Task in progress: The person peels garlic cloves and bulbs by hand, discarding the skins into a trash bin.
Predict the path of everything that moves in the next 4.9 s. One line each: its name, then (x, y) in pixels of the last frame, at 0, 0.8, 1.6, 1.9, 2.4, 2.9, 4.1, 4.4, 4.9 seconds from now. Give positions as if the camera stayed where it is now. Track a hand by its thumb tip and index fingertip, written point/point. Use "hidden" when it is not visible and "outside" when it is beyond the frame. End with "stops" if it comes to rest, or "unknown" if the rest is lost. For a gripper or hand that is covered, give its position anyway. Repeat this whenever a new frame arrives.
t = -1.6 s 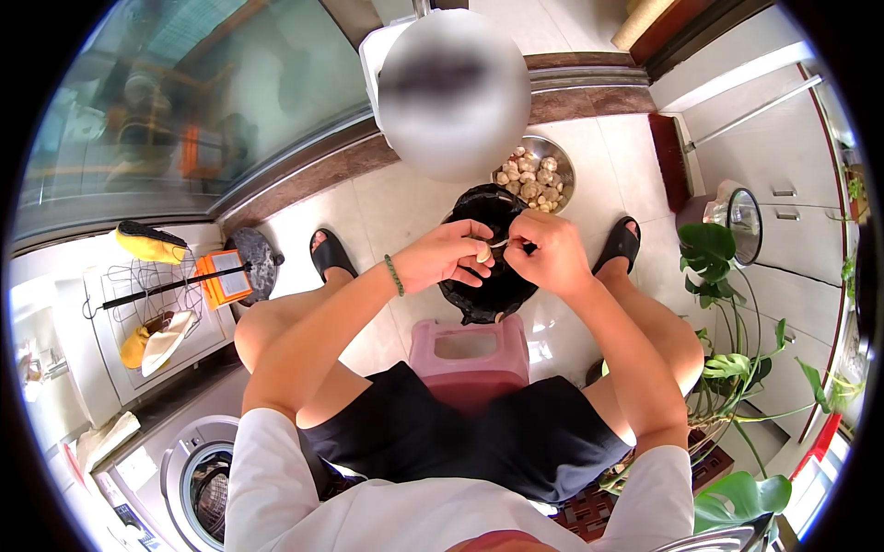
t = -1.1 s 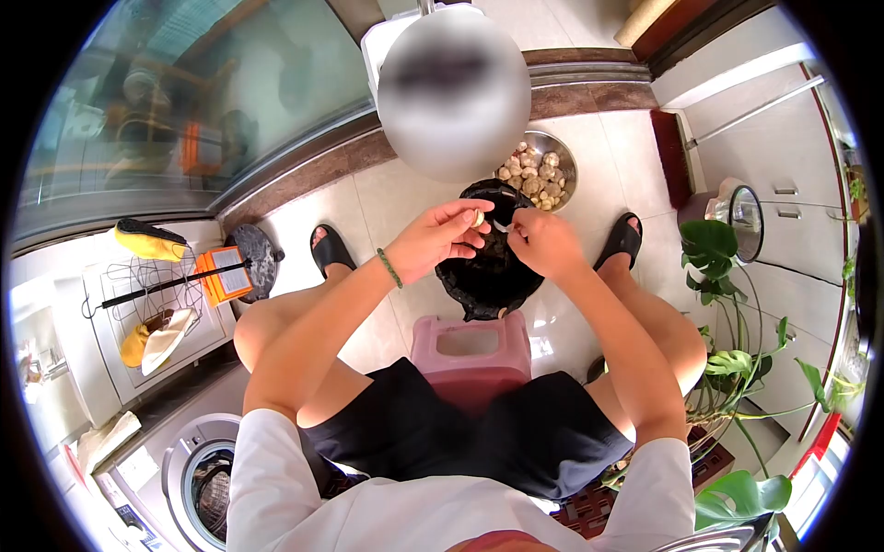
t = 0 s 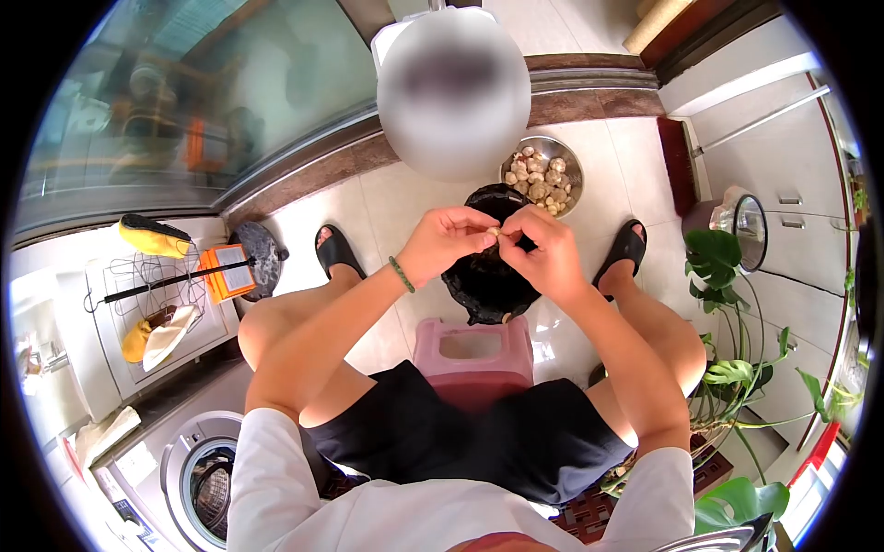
small pale garlic clove: (493, 233) (483, 219) (496, 236) (495, 221) (482, 209) (496, 225) (503, 224) (507, 219) (582, 229)
left hand: (489, 237)/(497, 226) (478, 219)/(489, 211) (493, 246)/(500, 234) (487, 226)/(499, 215) (470, 209)/(486, 198) (480, 220)/(486, 223) (483, 226)/(492, 222) (483, 229)/(493, 230) (486, 288)/(488, 273)
right hand: (504, 239)/(510, 234) (511, 246)/(509, 238) (504, 235)/(504, 236) (511, 223)/(511, 226) (513, 234)/(508, 231) (503, 234)/(498, 215) (522, 210)/(505, 217) (521, 212)/(513, 213) (583, 215)/(585, 216)

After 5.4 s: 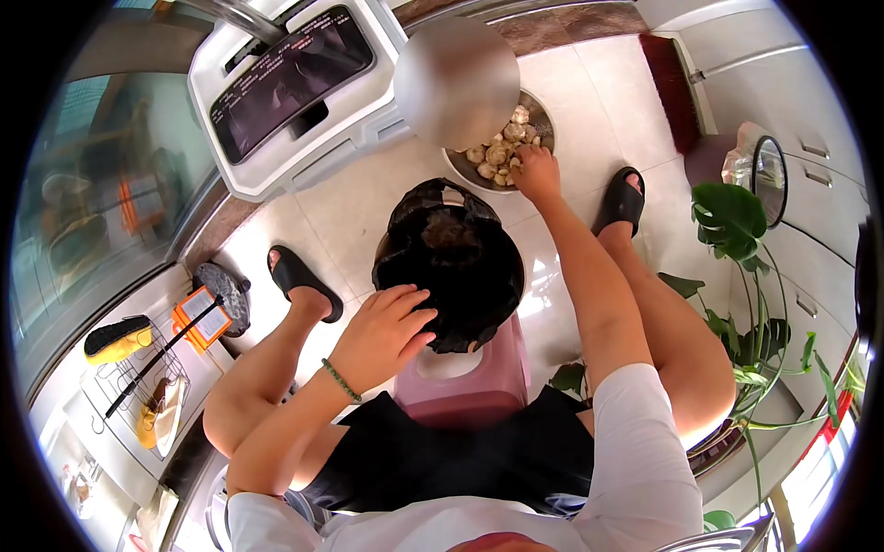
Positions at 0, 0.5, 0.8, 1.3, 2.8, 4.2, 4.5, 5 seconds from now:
garlic bulb: hidden hidden hidden hidden (440, 274) (369, 295) (387, 294) (400, 315)
left hand: (429, 338)/(431, 315) (424, 339)/(426, 313) (423, 343)/(427, 318) (420, 342)/(422, 317) (382, 307)/(402, 273) (346, 260)/(396, 290) (364, 267)/(410, 278) (395, 290)/(420, 300)
right hand: (518, 168)/(520, 160) (525, 139)/(526, 136) (527, 131)/(530, 122) (502, 166)/(511, 157) (467, 275)/(466, 287) (431, 315)/(437, 311) (420, 320)/(429, 312) (413, 339)/(430, 322)

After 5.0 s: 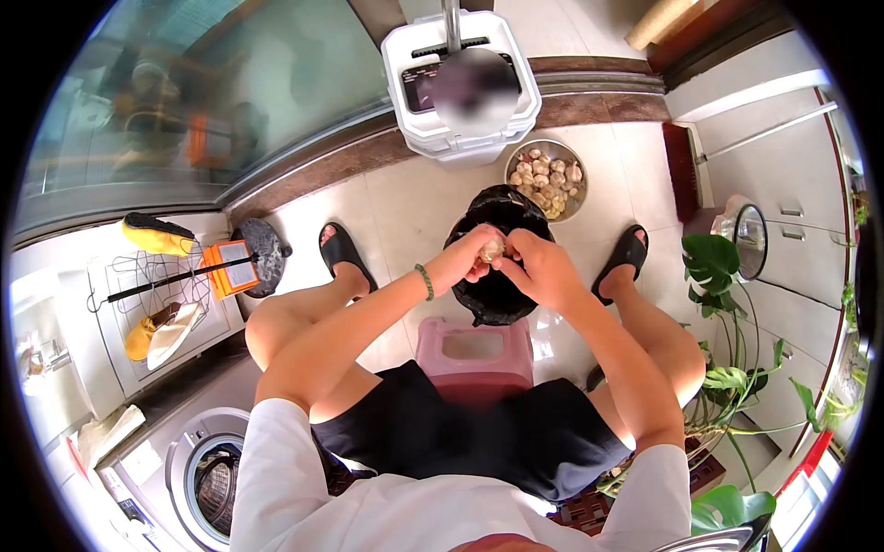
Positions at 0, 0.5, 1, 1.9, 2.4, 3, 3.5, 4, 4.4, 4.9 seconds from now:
left hand: (493, 231)/(503, 247) (494, 233)/(502, 258) (495, 238)/(497, 269) (487, 223)/(501, 240) (484, 218)/(505, 234) (491, 231)/(499, 246) (493, 234)/(499, 246) (493, 240)/(494, 242) (491, 233)/(489, 239) (501, 269)/(497, 227)
right hand: (500, 264)/(515, 254) (508, 257)/(515, 253) (505, 270)/(510, 260) (496, 241)/(508, 254) (497, 237)/(492, 242) (494, 249)/(496, 264) (495, 252)/(503, 263) (497, 253)/(500, 264) (515, 241)/(516, 260) (512, 254)/(509, 246)

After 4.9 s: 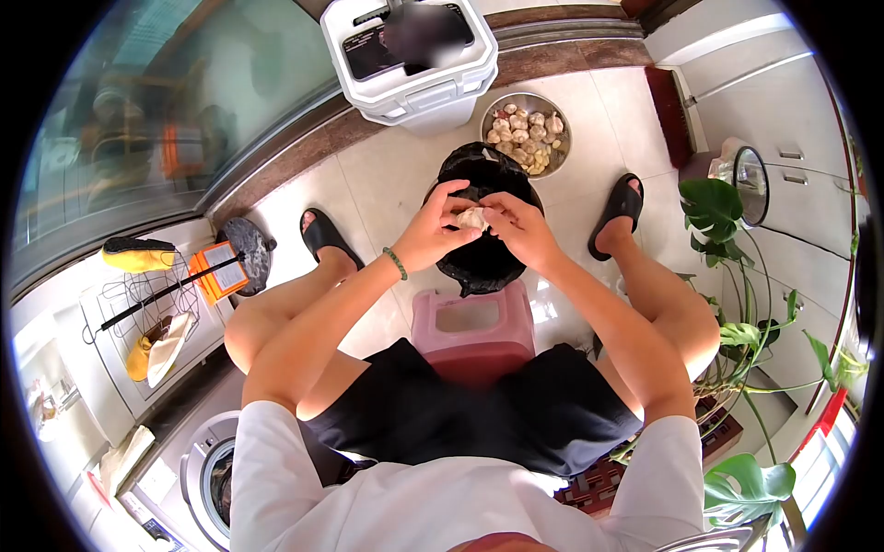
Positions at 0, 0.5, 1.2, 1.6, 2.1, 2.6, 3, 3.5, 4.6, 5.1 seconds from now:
left hand: (476, 232)/(468, 187) (479, 221)/(478, 199) (465, 190)/(480, 212) (466, 198)/(480, 213) (472, 208)/(493, 210) (468, 193)/(497, 197) (466, 204)/(493, 202) (466, 207)/(488, 209) (474, 211)/(476, 212) (475, 228)/(476, 212)
right hand: (487, 214)/(484, 206) (485, 211)/(481, 218) (476, 203)/(482, 224) (476, 204)/(476, 225) (486, 212)/(479, 231) (509, 193)/(496, 217) (509, 193)/(489, 206) (509, 198)/(499, 193) (503, 199)/(497, 196) (487, 214)/(481, 209)

